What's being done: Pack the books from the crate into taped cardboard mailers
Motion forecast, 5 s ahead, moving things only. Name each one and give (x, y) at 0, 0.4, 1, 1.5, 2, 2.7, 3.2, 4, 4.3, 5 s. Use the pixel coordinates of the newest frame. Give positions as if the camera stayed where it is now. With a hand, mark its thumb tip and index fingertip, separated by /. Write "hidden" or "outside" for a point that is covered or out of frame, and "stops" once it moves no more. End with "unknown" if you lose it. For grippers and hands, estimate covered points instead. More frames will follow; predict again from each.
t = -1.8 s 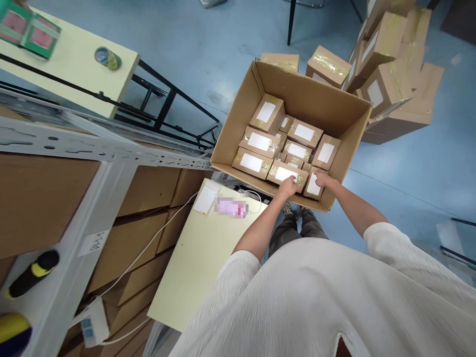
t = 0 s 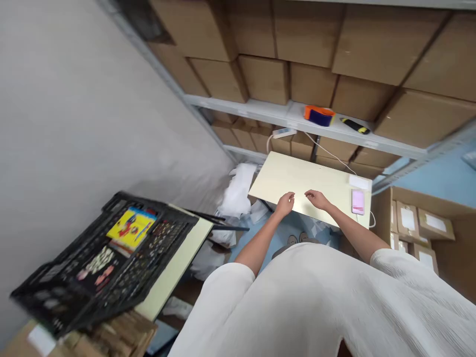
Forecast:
yellow picture books with blue spines: (132, 227) (132, 227) (132, 227) (132, 227) (131, 230) (120, 235) (121, 200) (257, 180) (274, 183) (281, 181)
left hand: (291, 199)/(296, 194) (243, 220)/(245, 213) (165, 276)/(167, 264) (126, 279)/(126, 267) (129, 250)/(129, 242) (123, 253)/(124, 244) (124, 224)/(115, 215) (253, 193)/(249, 184) (268, 195)/(266, 186) (270, 192)/(274, 189)
right hand: (308, 197)/(303, 196) (255, 205)/(252, 207) (171, 253)/(168, 255) (133, 250)/(130, 253) (147, 232)/(141, 230) (127, 229)/(124, 225) (115, 206)/(125, 195) (266, 186)/(268, 182) (283, 190)/(284, 187) (290, 188)/(291, 185)

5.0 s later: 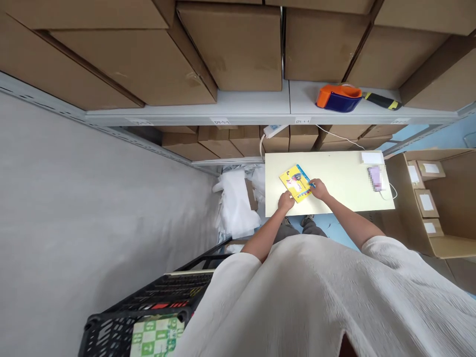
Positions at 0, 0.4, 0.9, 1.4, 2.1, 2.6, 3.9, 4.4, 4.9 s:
yellow picture books with blue spines: (297, 182) (300, 183) (295, 180) (299, 180) (296, 181) (302, 178) (286, 180) (294, 178) (287, 176)
left hand: (291, 200)/(292, 194) (289, 183)/(290, 174) (285, 187)/(281, 181) (290, 191)/(287, 181) (290, 198)/(290, 187) (300, 186)/(300, 182) (285, 197)/(283, 188) (295, 191)/(294, 183) (281, 181)/(275, 173)
right hand: (311, 187)/(308, 184) (310, 196)/(308, 195) (309, 191)/(309, 181) (303, 191)/(305, 182) (303, 185)/(306, 181) (305, 179)/(308, 177) (297, 190)/(297, 186) (301, 183)/(304, 183) (287, 190)/(285, 186)

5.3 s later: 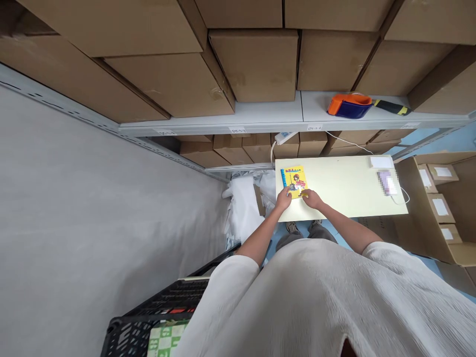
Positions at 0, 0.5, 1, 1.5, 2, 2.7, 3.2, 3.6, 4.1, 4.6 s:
yellow picture books with blue spines: (294, 181) (290, 176) (288, 174) stops
orange and blue tape dispenser: (350, 106) (350, 106) (350, 106) (350, 106) (345, 107) (365, 174) (371, 185) (372, 185) (376, 186) (376, 186)
left hand: (290, 194)/(291, 187) (286, 202)/(287, 190) (286, 199)/(287, 185) (300, 186)/(300, 175) (321, 186)/(318, 177) (338, 189)/(337, 183) (340, 195)/(338, 190) (339, 195)/(338, 190) (323, 200)/(320, 194) (284, 221)/(281, 214)
right hand: (304, 198)/(300, 194) (303, 204)/(296, 192) (302, 196)/(298, 188) (354, 148)/(353, 136) (352, 114)/(349, 106) (367, 184)/(364, 180) (369, 194)/(366, 188) (369, 192)/(369, 190) (348, 185)/(344, 184) (300, 201)/(297, 200)

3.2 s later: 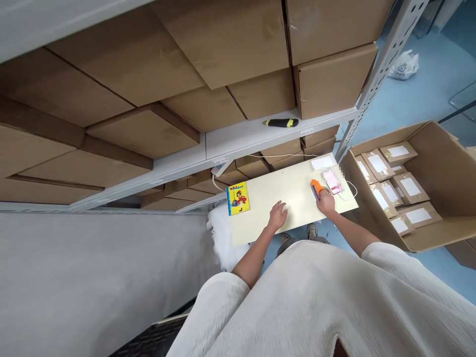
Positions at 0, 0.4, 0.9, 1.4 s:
left hand: (285, 210)/(286, 204) (284, 209)/(285, 204) (268, 218)/(267, 212) (236, 249)/(234, 243)
right hand: (318, 198)/(317, 192) (317, 197)/(318, 194) (289, 197)/(288, 196) (242, 227)/(243, 225)

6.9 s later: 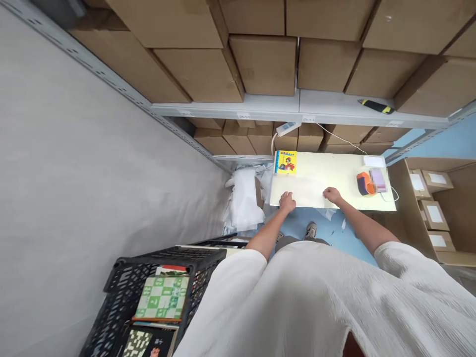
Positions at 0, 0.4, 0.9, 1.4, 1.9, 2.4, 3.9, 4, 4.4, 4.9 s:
yellow picture books with blue spines: (286, 163) (286, 163) (286, 163) (286, 163) (286, 163) (284, 164) (307, 172) (310, 179) (311, 191) (310, 192)
left hand: (293, 202)/(293, 193) (303, 203)/(302, 196) (304, 207)/(302, 198) (292, 203)/(288, 192) (289, 198)/(288, 188) (284, 194)/(284, 177) (284, 191)/(282, 176) (288, 189)/(285, 177) (302, 199)/(299, 188) (304, 210)/(303, 192)
right hand: (325, 193)/(324, 196) (338, 195)/(337, 196) (330, 199)/(328, 195) (327, 203)/(324, 197) (314, 191)/(312, 187) (293, 176)/(295, 172) (312, 182)/(315, 181) (315, 188)/(318, 187) (317, 201)/(318, 199) (333, 199)/(337, 196)

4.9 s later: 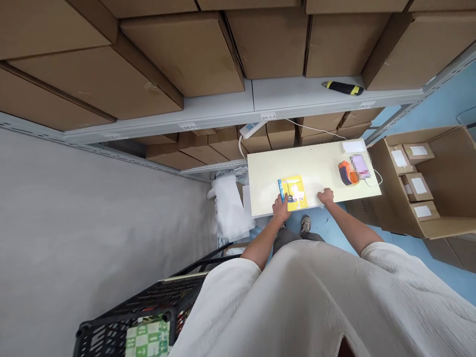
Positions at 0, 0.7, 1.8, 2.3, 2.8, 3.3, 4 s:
yellow picture books with blue spines: (293, 193) (293, 193) (292, 193) (286, 187) (302, 178) (307, 175) (285, 178)
translucent white foam wrapping sheet: (289, 197) (288, 197) (290, 195) (289, 191) (302, 183) (305, 180) (288, 179)
left hand: (290, 213)/(286, 194) (289, 211)/(286, 195) (290, 205)/(295, 196) (289, 201)/(292, 190) (303, 189)/(306, 179) (315, 179)/(311, 179) (282, 184)/(282, 182)
right hand: (319, 195)/(322, 190) (303, 195)/(302, 192) (301, 194)/(303, 195) (294, 188)/(299, 186) (307, 178)/(312, 177) (312, 169)/(316, 175) (290, 172)/(288, 178)

